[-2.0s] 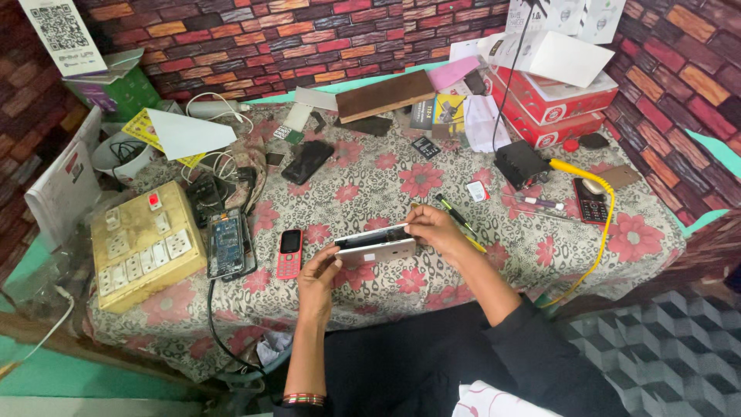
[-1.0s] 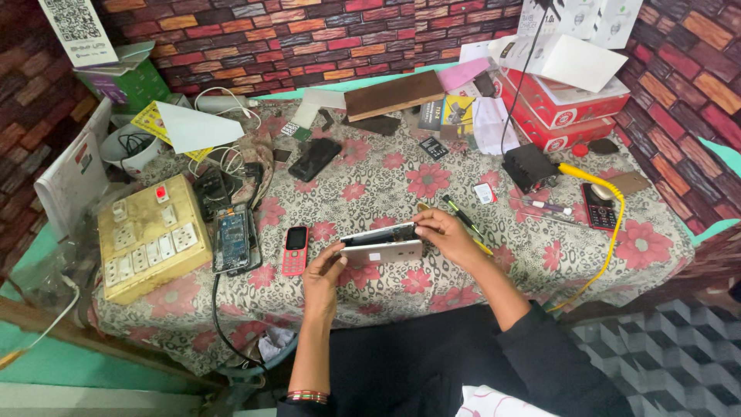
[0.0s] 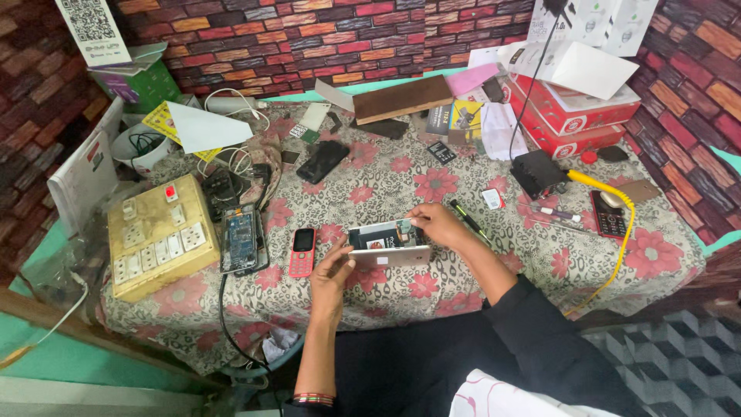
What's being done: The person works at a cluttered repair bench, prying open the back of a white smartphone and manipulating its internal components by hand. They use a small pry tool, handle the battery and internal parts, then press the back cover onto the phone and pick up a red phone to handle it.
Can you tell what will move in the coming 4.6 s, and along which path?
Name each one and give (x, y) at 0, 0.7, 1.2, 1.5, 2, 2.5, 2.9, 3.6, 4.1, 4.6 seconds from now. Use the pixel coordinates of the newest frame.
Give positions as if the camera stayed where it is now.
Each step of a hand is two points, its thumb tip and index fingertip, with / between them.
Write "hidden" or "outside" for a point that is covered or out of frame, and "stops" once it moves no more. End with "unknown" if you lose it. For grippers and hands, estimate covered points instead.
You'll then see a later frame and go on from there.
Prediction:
white smartphone back cover: (390, 257) (371, 260) (339, 213) stops
black and green screwdriver: (469, 221) (469, 221) (469, 221) (463, 209) (467, 215) (467, 215) (467, 215) (469, 191) (427, 194) (422, 198)
left hand: (354, 263)/(352, 246) (331, 264)/(325, 254) (344, 248)/(350, 235) (413, 258)/(400, 227) (422, 263)/(406, 230) (422, 264)/(409, 227) (423, 264)/(409, 232) stops
right hand: (405, 220)/(401, 216) (454, 223)/(449, 217) (469, 247)/(463, 231) (462, 246)/(460, 234) (461, 233)/(467, 218) (465, 232)/(469, 220) (465, 232)/(470, 219) (462, 209)/(468, 200) (424, 213)/(439, 180) (419, 215)/(426, 186)

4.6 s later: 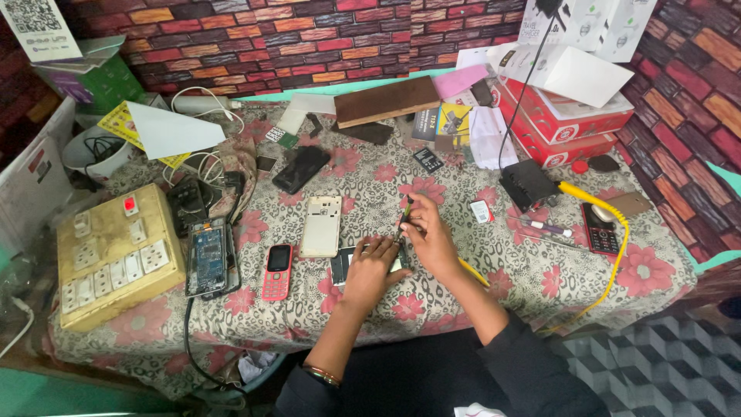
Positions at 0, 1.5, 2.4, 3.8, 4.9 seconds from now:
black and green screwdriver: (406, 215) (405, 215) (438, 234) (436, 233) (424, 213)
left hand: (411, 273)/(395, 243) (408, 274)/(393, 237) (391, 277)/(392, 237) (390, 269)/(390, 250) (392, 268)/(392, 237)
right hand: (404, 225)/(411, 194) (404, 224)/(412, 195) (430, 245)/(455, 219) (429, 242)/(455, 218) (416, 223)/(442, 197)

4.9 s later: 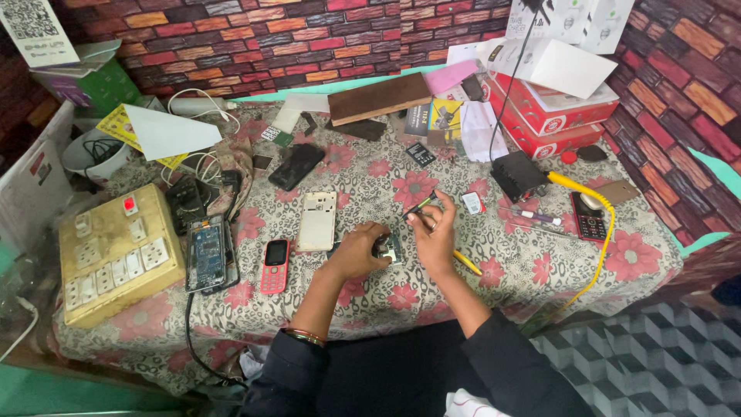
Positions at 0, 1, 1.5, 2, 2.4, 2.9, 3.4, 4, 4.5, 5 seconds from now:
black and green screwdriver: (418, 206) (412, 210) (404, 214) (448, 202) (467, 220) (467, 227) stops
left hand: (388, 262)/(388, 232) (387, 262)/(388, 237) (387, 263)/(388, 239) (385, 254)/(386, 228) (357, 275)/(353, 229) (356, 274)/(355, 248) (363, 273)/(358, 246) (334, 267)/(328, 253) (341, 267)/(335, 247) (353, 273)/(342, 251)
right hand: (411, 217)/(436, 190) (407, 222)/(427, 193) (403, 222)/(416, 194) (441, 212)/(458, 182) (475, 229)/(468, 198) (399, 267)/(395, 254) (390, 256)/(385, 244) (398, 255)/(392, 249) (399, 264)/(388, 260) (400, 262)/(388, 256)

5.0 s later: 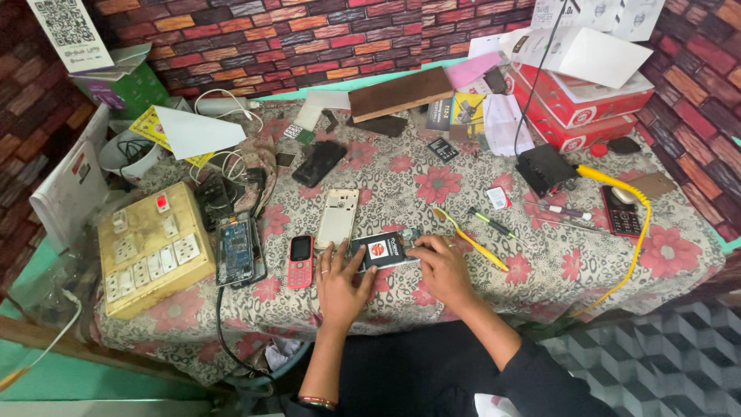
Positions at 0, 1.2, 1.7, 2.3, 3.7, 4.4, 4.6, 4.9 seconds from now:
left hand: (374, 269)/(364, 247) (387, 267)/(371, 242) (405, 263)/(403, 253) (397, 264)/(396, 257) (397, 257)/(399, 251) (399, 264)/(393, 249) stops
right hand: (422, 259)/(410, 252) (440, 246)/(428, 240) (437, 248)/(427, 245) stops

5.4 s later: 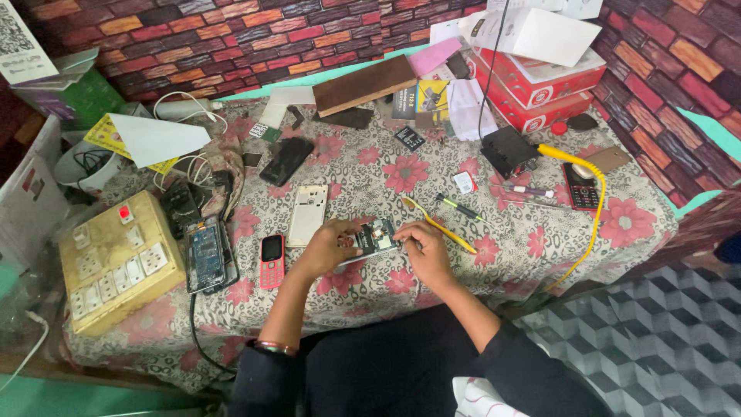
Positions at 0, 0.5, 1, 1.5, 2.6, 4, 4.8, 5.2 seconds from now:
smartphone body with exposed battery: (366, 241) (365, 240) (361, 240) (373, 247) (365, 244) (374, 256) (362, 236) (362, 236)
white smartphone back cover: (308, 214) (308, 214) (307, 214) (367, 231) (363, 240) (372, 254) (360, 234) (360, 235)
left hand: (362, 252)/(361, 229) (357, 261)/(358, 239) (320, 253)/(317, 241) (328, 243)/(332, 239) (332, 235)/(325, 225) (361, 269)/(354, 260) (349, 238)/(338, 225) (348, 240)/(336, 226)
right hand: (407, 239)/(397, 237) (411, 239)/(401, 237) (410, 238)/(400, 237) (403, 226)/(403, 200) (396, 232)/(397, 224) (395, 254)/(388, 241) (380, 236)/(377, 207) (382, 241)/(379, 205)

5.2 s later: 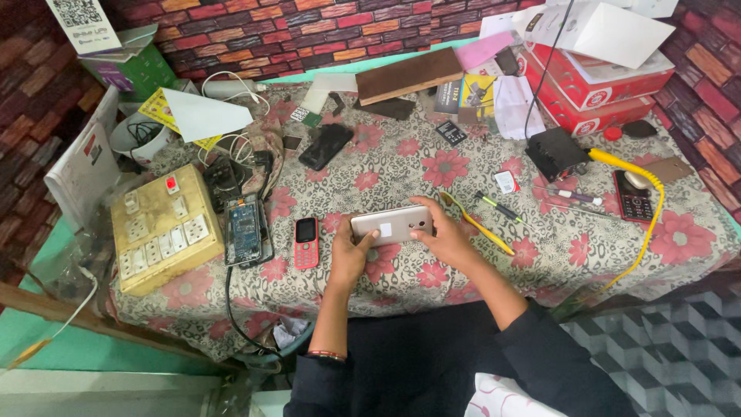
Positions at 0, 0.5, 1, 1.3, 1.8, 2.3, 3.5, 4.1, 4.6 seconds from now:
white smartphone back cover: (391, 226) (387, 222) (393, 221) (397, 219) (396, 216) (384, 206) (357, 204) (379, 216) (398, 221)
left hand: (378, 231)/(367, 216) (370, 225)/(355, 209) (373, 228)/(361, 213) (396, 250)/(352, 211) (397, 237)/(363, 208) (385, 224)/(359, 214) (357, 230)/(353, 223) (384, 239)/(353, 217) (396, 247)/(377, 212)
right hand: (411, 235)/(412, 198) (418, 227)/(418, 193) (430, 209)/(423, 190) (429, 217)/(419, 192) (420, 216)/(419, 190) (420, 214)/(422, 191) (417, 230)/(415, 217) (416, 235)/(411, 220) (438, 210)/(431, 196)

